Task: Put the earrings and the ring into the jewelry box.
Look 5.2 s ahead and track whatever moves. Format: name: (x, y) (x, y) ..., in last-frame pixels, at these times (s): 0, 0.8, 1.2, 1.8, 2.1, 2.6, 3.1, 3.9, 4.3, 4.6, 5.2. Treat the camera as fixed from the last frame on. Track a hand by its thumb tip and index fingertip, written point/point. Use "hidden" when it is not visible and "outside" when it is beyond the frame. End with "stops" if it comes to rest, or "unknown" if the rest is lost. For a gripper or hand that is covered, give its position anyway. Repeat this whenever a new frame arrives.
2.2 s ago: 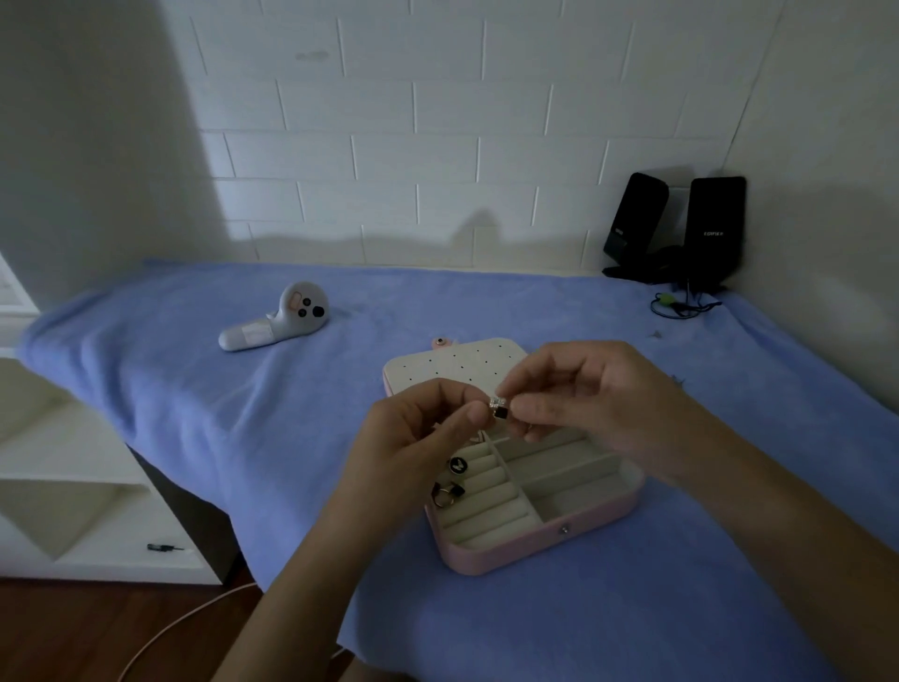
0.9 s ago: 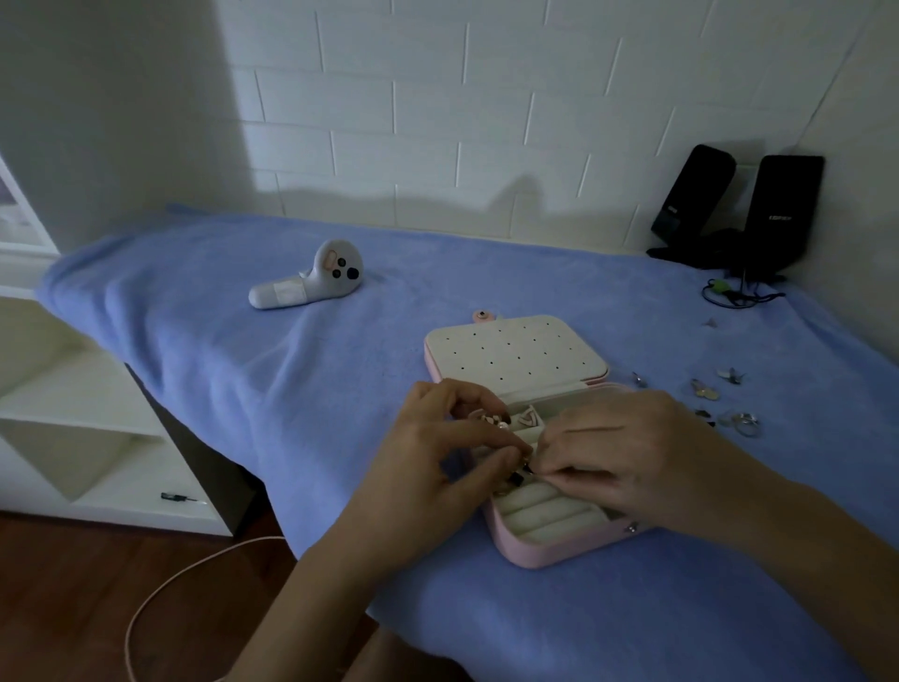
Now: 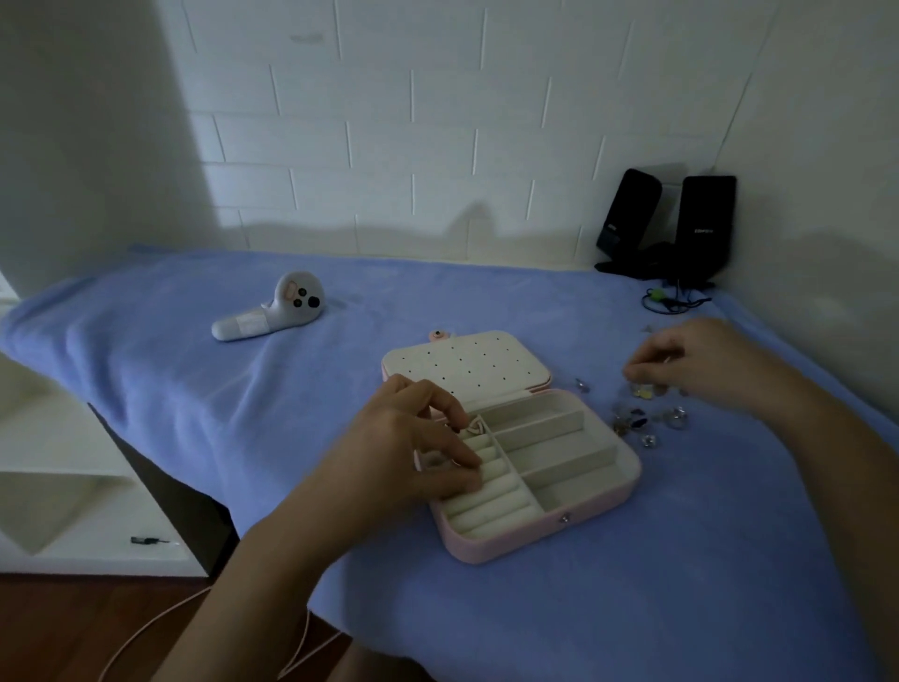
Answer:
large black square earring: (638, 418) (640, 416) (628, 370) (499, 390) (486, 407) (487, 412) (458, 497) (451, 505) stops
left hand: (485, 479)/(484, 465) (491, 443)/(486, 447) (479, 406)/(489, 418) (482, 422)/(491, 405) (470, 419)/(480, 411) (472, 409)/(478, 410) (448, 461)/(461, 439) (437, 474)/(453, 463) (463, 484)/(458, 468) (470, 496)/(472, 466) (468, 492)/(474, 466)
right hand: (626, 377)/(629, 381) (636, 425)/(638, 426) (622, 366)/(625, 374) (513, 393)/(508, 395) (495, 413)/(494, 417) (501, 408)/(501, 413) (468, 476)/(486, 495) (460, 505)/(468, 512) (516, 396)/(514, 402) (610, 356)/(597, 353) (584, 367)/(588, 375)

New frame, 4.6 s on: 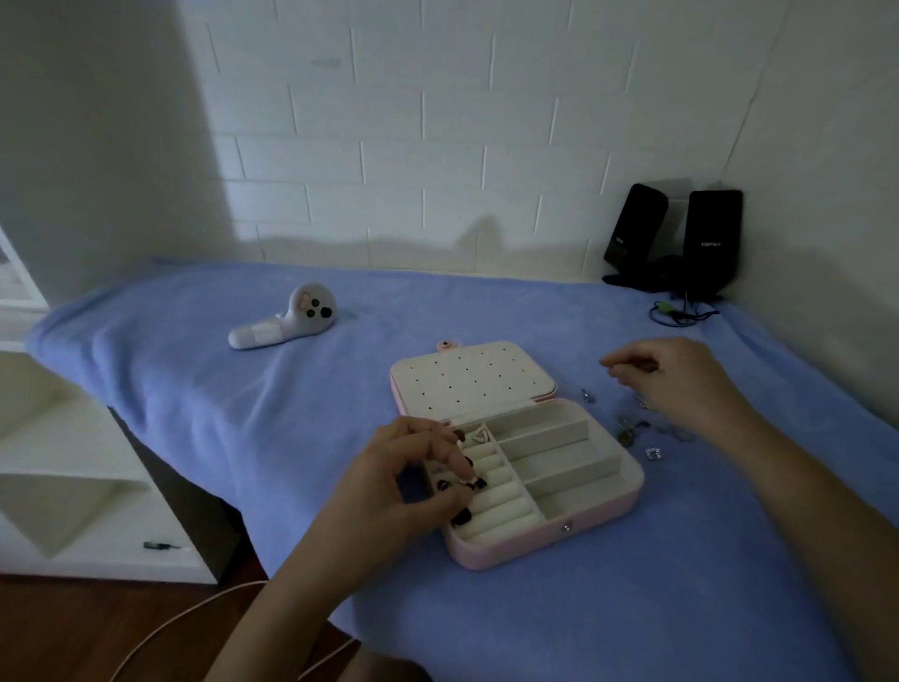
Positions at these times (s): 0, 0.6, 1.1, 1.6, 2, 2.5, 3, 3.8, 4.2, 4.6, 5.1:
large black square earring: (587, 395) (587, 395) (574, 396) (590, 359) (506, 474) (484, 502) (482, 507) (473, 509) (477, 507) stops
left hand: (473, 501)/(475, 472) (471, 497)/(477, 472) (473, 501)/(477, 470) (472, 497)/(477, 470) (466, 487)/(473, 469) (459, 488)/(474, 465) (459, 489)/(476, 463) (463, 501)/(473, 461) (462, 501)/(477, 466) (439, 472)/(465, 470) (487, 499)/(494, 485)
right hand: (615, 367)/(601, 364) (588, 378)/(592, 386) (573, 409)/(561, 396) (599, 358)/(584, 351) (499, 476)/(492, 464) (466, 488)/(468, 493) (461, 492)/(467, 495) (463, 529)/(461, 509) (470, 516)/(462, 501) (482, 513)/(475, 508) (666, 364)/(657, 361)

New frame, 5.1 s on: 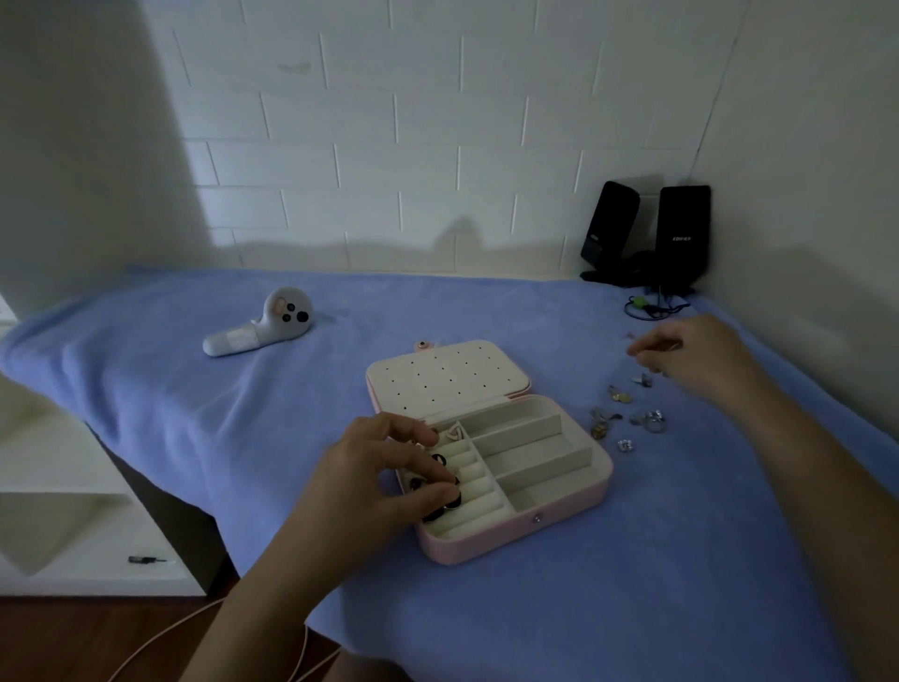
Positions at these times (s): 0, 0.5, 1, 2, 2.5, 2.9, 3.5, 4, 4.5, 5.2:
round black butterfly earring: (622, 398) (617, 397) (612, 364) (460, 452) (450, 450) (448, 451) (446, 454) (457, 451) stops
small gold earring: (612, 391) (612, 391) (612, 391) (612, 391) (612, 391) (612, 391) (612, 391) (611, 392) (610, 393) (496, 394)
left hand: (458, 496)/(464, 481) (460, 499)/(476, 479) (453, 491)/(465, 479) (422, 438)/(436, 437) (429, 444)/(436, 441) (428, 440)/(437, 438) (444, 462)/(440, 449) (441, 448)/(446, 443) (421, 430)/(432, 434) (472, 415)/(474, 405)
right hand: (637, 357)/(628, 354) (613, 412)/(614, 399) (618, 368)/(605, 358) (457, 439)/(457, 430) (444, 438)/(443, 428) (442, 442)/(442, 436) (440, 456)/(437, 449) (563, 369)/(557, 369) (613, 391)/(621, 402) (509, 399)/(486, 396)

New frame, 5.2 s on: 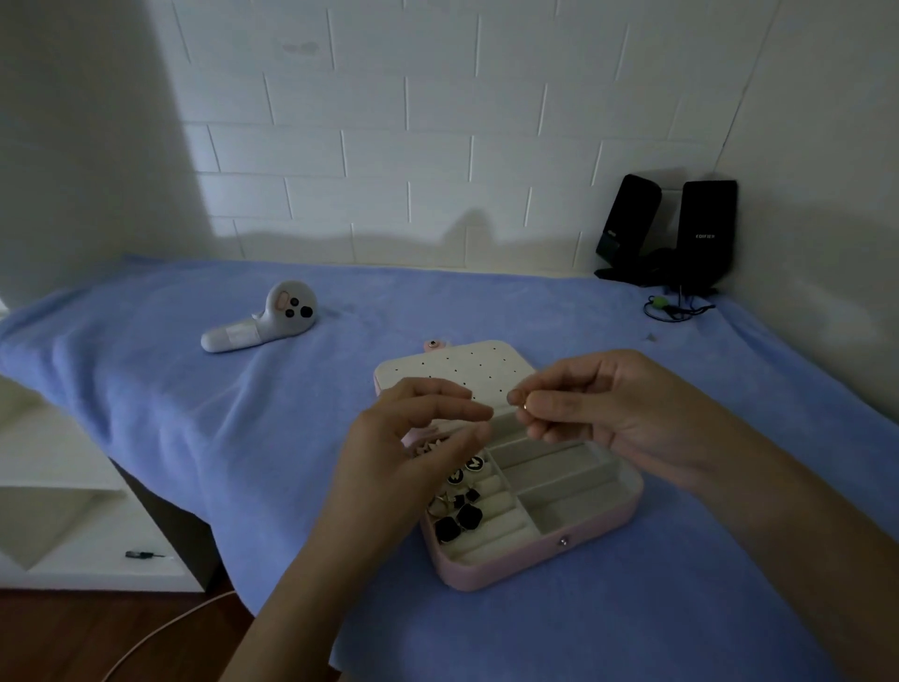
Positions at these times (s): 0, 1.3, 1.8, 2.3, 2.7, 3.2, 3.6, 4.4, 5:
small gold earring: (524, 406) (506, 425) (501, 413) (492, 427) (486, 447) (474, 463) (479, 477) (465, 478) (482, 478)
left hand: (496, 427)/(496, 416) (495, 423)/(498, 429) (493, 409)/(495, 418) (482, 419)/(496, 426) (439, 427)/(447, 443) (409, 416)/(415, 423) (415, 424)/(429, 436) (421, 426)/(437, 431) (426, 426)/(437, 433)
right hand: (537, 411)/(510, 407) (518, 436)/(494, 408) (487, 455)/(473, 394) (478, 438)/(474, 403) (488, 456)/(481, 440) (474, 456)/(462, 458) (491, 487)/(473, 476) (460, 463)/(454, 468) (472, 464)/(475, 474)

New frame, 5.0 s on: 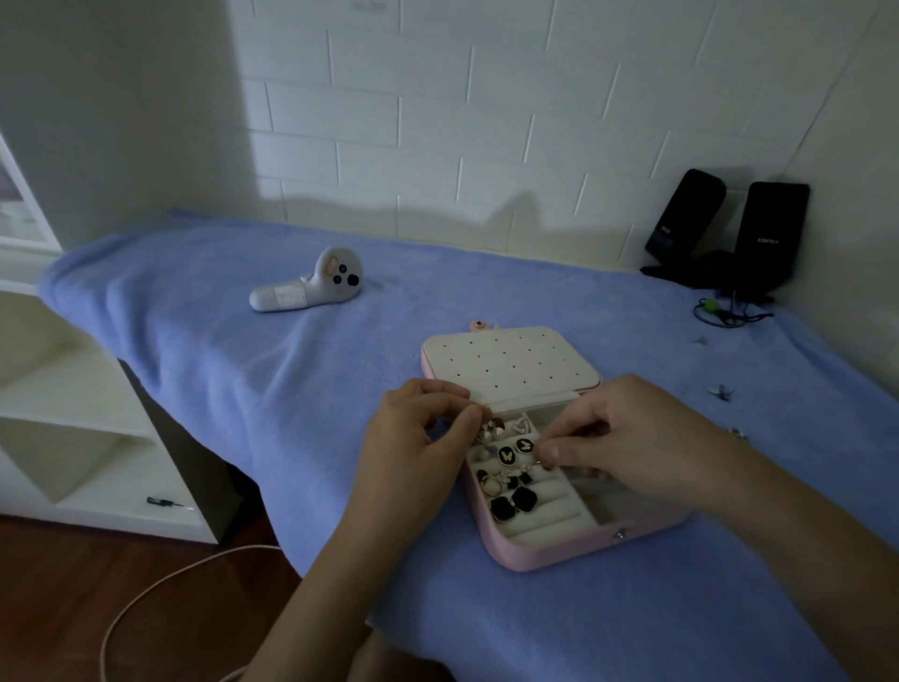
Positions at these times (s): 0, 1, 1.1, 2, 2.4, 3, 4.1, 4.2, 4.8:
white triangle earring: hidden hidden hidden hidden (686, 445) (679, 439) (613, 399) (608, 403) (563, 459)
left hand: (481, 404)/(496, 412) (520, 435)/(537, 429) (519, 437)/(537, 429) (534, 449)/(539, 446) (539, 451)/(556, 451) (540, 450)/(555, 451) (513, 421)/(533, 422) (512, 419)/(534, 422) (472, 399)/(503, 411)
right hand: (528, 447)/(532, 456) (532, 475)/(532, 463) (533, 470)/(534, 462) (522, 452)/(537, 460) (606, 394)/(610, 411) (675, 457)/(662, 431) (621, 400)/(610, 418) (618, 406)/(607, 423) (554, 452)/(566, 467)

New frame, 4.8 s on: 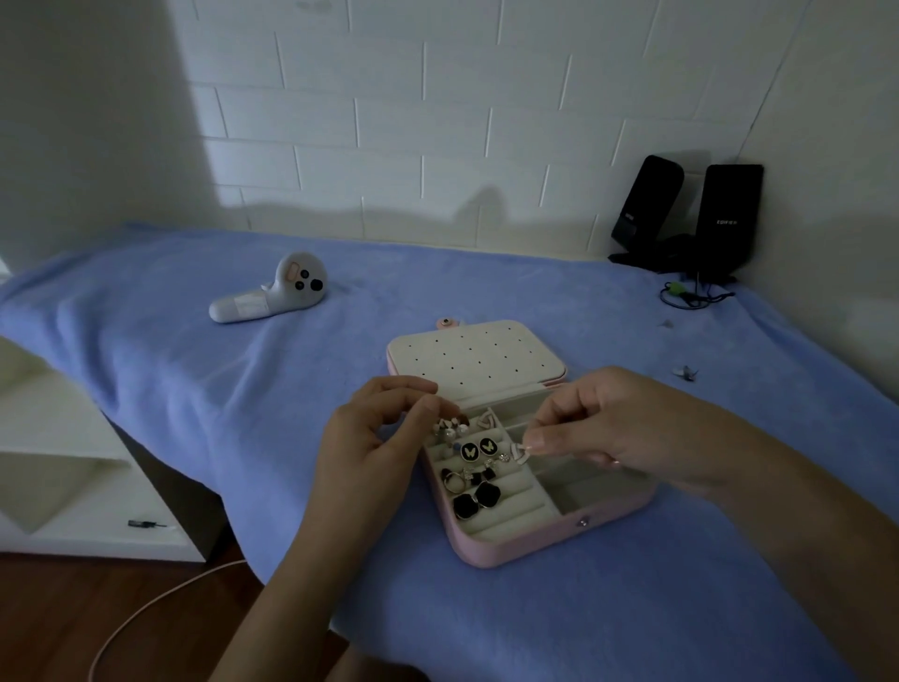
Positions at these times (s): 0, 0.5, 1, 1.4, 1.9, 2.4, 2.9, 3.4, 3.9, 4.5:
white triangle earring: (520, 453) (512, 476) (515, 462) (523, 447) (523, 424) (488, 410) (483, 417) stops
left hand: (430, 398)/(462, 409) (420, 395)/(450, 409) (452, 399)/(467, 403) (503, 405)/(494, 408) (492, 412)/(481, 408) (480, 410)/(482, 405) (476, 415)/(480, 409) (471, 411)/(478, 407) (468, 372)/(471, 384) (461, 386)/(475, 391)
right hand: (513, 446)/(525, 460) (504, 459)/(515, 479) (504, 447)/(514, 464) (516, 432)/(525, 449) (523, 416)/(532, 435) (485, 399)/(490, 416) (484, 402)/(494, 420) (471, 415)/(495, 416) (583, 334)/(587, 348) (630, 414)/(628, 401)

